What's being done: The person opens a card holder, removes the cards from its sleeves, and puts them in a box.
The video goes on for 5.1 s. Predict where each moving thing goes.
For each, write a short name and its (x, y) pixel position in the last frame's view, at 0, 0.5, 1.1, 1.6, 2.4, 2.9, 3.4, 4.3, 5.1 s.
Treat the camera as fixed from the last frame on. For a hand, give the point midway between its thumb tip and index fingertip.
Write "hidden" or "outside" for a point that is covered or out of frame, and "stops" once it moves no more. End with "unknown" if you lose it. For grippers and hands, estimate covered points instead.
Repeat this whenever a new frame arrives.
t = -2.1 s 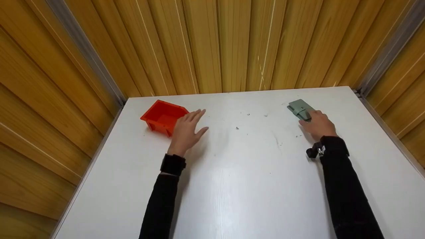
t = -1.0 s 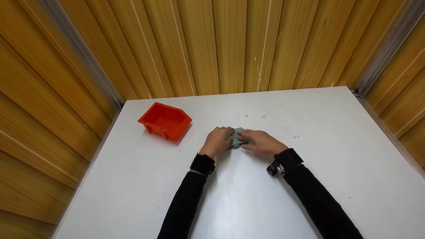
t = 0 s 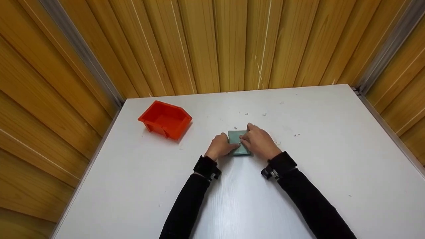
green card holder: (240, 143) (243, 140) (246, 138) (245, 142) (242, 143) (243, 143) (245, 142) (244, 143) (248, 144)
left hand: (237, 145) (243, 139) (249, 137) (242, 140) (236, 139) (253, 144) (251, 143) (230, 143) (235, 145)
right hand: (244, 142) (250, 143) (255, 142) (268, 142) (269, 143) (269, 145) (269, 144) (283, 143) (274, 136)

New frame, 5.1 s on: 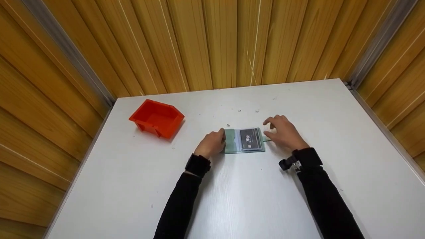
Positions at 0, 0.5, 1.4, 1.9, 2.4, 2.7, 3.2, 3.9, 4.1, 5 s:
black VIP card: (250, 139) (249, 139) (250, 139) (250, 140) (250, 140) (251, 140) (250, 139) (241, 140) (239, 139) (215, 114)
left hand: (228, 143) (232, 141) (245, 136) (246, 136) (248, 138) (250, 139) (251, 139) (242, 139) (239, 139) (215, 115)
right hand: (267, 133) (254, 140) stops

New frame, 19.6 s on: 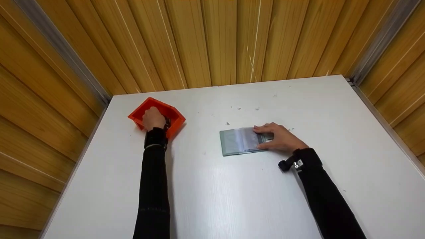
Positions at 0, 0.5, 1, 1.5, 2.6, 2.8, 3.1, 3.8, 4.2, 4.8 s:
left hand: (161, 117) (162, 118) (164, 120) (166, 122) (192, 104) (225, 126) (236, 144) (237, 143) (240, 136) (240, 143)
right hand: (259, 141) (258, 141) (258, 141) (258, 141) (258, 141) (259, 141) (259, 141) (254, 141) (247, 136) (253, 138)

